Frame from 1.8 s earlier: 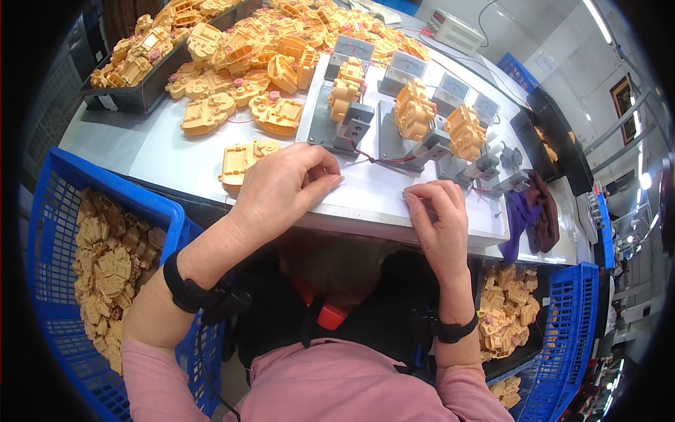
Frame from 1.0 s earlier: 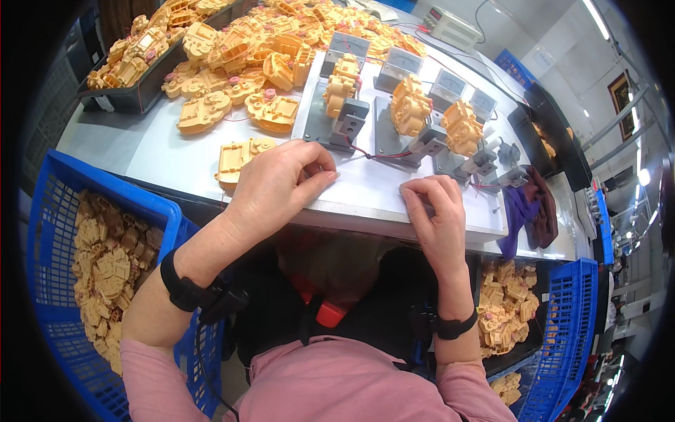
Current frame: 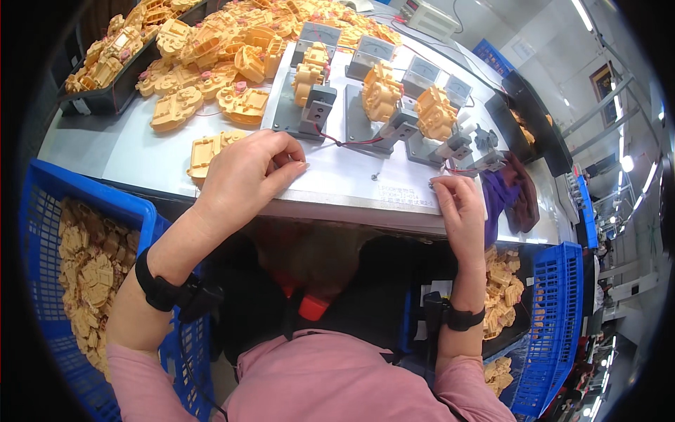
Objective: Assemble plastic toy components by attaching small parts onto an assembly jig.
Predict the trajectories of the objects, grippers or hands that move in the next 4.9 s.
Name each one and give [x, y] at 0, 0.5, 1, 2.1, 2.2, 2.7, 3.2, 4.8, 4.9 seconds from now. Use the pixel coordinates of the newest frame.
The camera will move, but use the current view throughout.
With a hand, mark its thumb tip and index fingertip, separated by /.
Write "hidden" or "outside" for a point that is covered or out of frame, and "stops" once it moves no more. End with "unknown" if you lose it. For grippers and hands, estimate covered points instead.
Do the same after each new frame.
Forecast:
left hand: [300, 168]/[293, 160] [300, 169]/[293, 160] [299, 168]/[292, 161] [298, 165]/[289, 160] [299, 166]/[290, 161] [284, 162]/[278, 158] [279, 170]/[278, 158] unknown
right hand: [441, 187]/[439, 182] [436, 185]/[437, 182] [436, 187]/[439, 184] [441, 188]/[441, 184] [428, 191]/[428, 188] [309, 156]/[339, 109] [304, 147]/[336, 97] unknown

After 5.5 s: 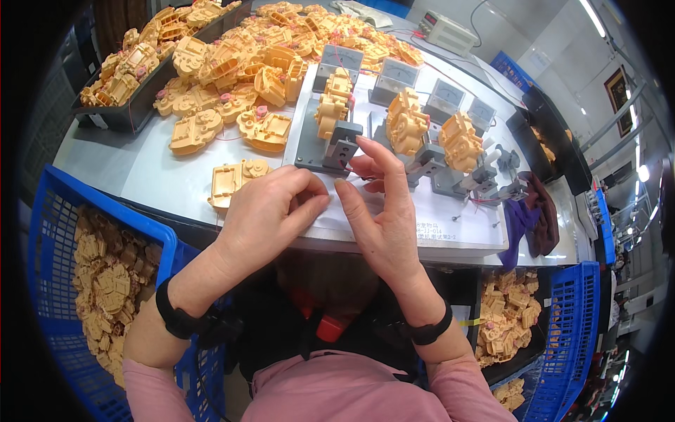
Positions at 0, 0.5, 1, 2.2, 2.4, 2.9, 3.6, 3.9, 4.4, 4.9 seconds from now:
left hand: [324, 202]/[314, 196] [325, 197]/[315, 194] [323, 199]/[314, 194] [318, 203]/[312, 191] [317, 201]/[313, 190] [327, 203]/[321, 196] [326, 204]/[319, 196] [324, 206]/[317, 199] [318, 204]/[312, 191] [330, 87]/[309, 87]

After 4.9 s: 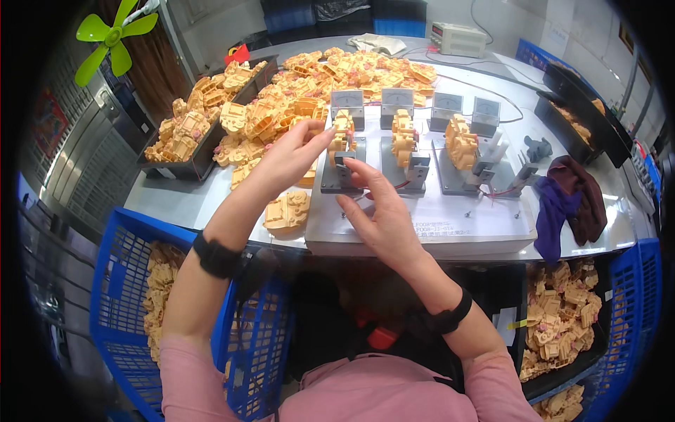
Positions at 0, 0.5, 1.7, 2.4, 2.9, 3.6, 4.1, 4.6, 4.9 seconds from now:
yellow plastic toy gearbox: [342, 136] [342, 136] [342, 136] [342, 136] [341, 140] [297, 86] hidden hidden hidden
left hand: [331, 128]/[324, 129] [333, 112]/[324, 120] [304, 153]/[316, 132] [307, 133]/[317, 117] [321, 127]/[323, 110] [310, 83]/[288, 74] [299, 141]/[298, 124] [327, 198]/[328, 175] [321, 199]/[327, 173]
right hand: [342, 201]/[349, 162] [340, 203]/[347, 161] [350, 228]/[359, 176] [373, 206]/[384, 156] [369, 204]/[377, 159] [344, 216]/[346, 174] [362, 231]/[366, 184] [412, 221]/[417, 219] [413, 221]/[416, 217]

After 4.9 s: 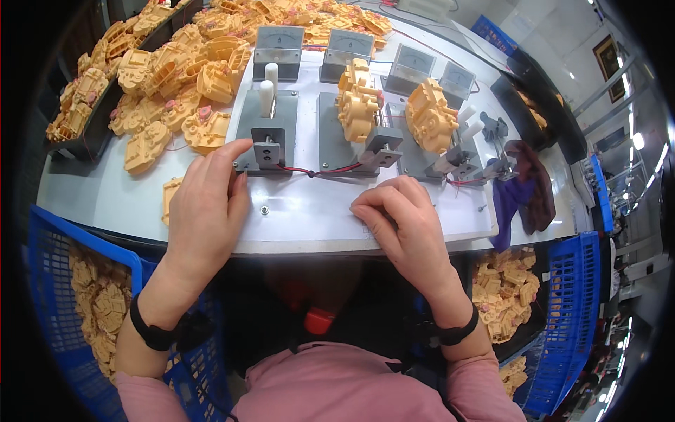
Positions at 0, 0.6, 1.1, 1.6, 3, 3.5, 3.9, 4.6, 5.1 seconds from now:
yellow plastic toy gearbox: [358, 100] [358, 100] [358, 100] [358, 100] [358, 100] [358, 100] [366, 40] [539, 305] hidden
left hand: [236, 180]/[244, 142] [236, 178]/[246, 138] [234, 179]/[246, 138] [235, 180]/[247, 139] [248, 166]/[257, 130] [375, 78]/[345, 23] [359, 29]/outside [305, 255]/[348, 216] [278, 204]/[269, 191]
right hand: [361, 211]/[366, 205] [360, 218]/[368, 211] [361, 217]/[369, 211] [362, 211]/[370, 206] [377, 199]/[387, 184] [359, 175]/[383, 135] [350, 183]/[379, 143] [544, 298]/[552, 303] [451, 222]/[456, 210]

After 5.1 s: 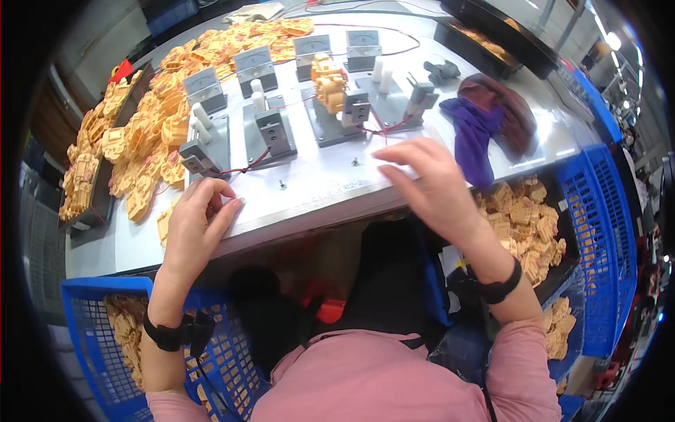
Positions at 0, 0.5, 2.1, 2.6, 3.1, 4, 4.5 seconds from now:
left hand: [233, 204]/[224, 196] [240, 209]/[230, 199] [243, 207]/[234, 200] [246, 208]/[238, 197] [250, 201]/[243, 193] [240, 206]/[234, 198] [304, 100]/[336, 47]
right hand: [387, 170]/[387, 156] [364, 163]/[367, 160] [365, 168]/[368, 162] [377, 165]/[379, 159] [381, 159]/[381, 155] [363, 162]/[370, 152] [346, 136]/[355, 104]

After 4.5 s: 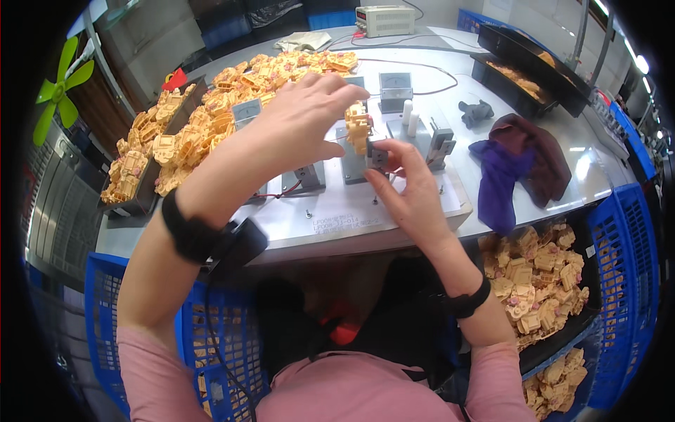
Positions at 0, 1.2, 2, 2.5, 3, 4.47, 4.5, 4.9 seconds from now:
yellow plastic toy gearbox: [359, 128] [363, 101] hidden hidden hidden hidden hidden hidden
yellow plastic toy gearbox: [213, 227] [213, 227] [213, 227] [213, 227] [235, 225] [229, 133] [229, 134] [228, 142]
left hand: [334, 141]/[363, 93] [345, 113]/[365, 90] [238, 232]/[239, 167] [149, 277]/[150, 267] [243, 240]/[235, 200] [223, 143]/[230, 122] [223, 142]/[230, 122] [229, 146]/[236, 130]
right hand: [369, 175]/[379, 147] [369, 184]/[383, 155] [582, 361]/[587, 360] [426, 201]/[423, 188] [278, 202]/[274, 161] [245, 222]/[246, 191] stops

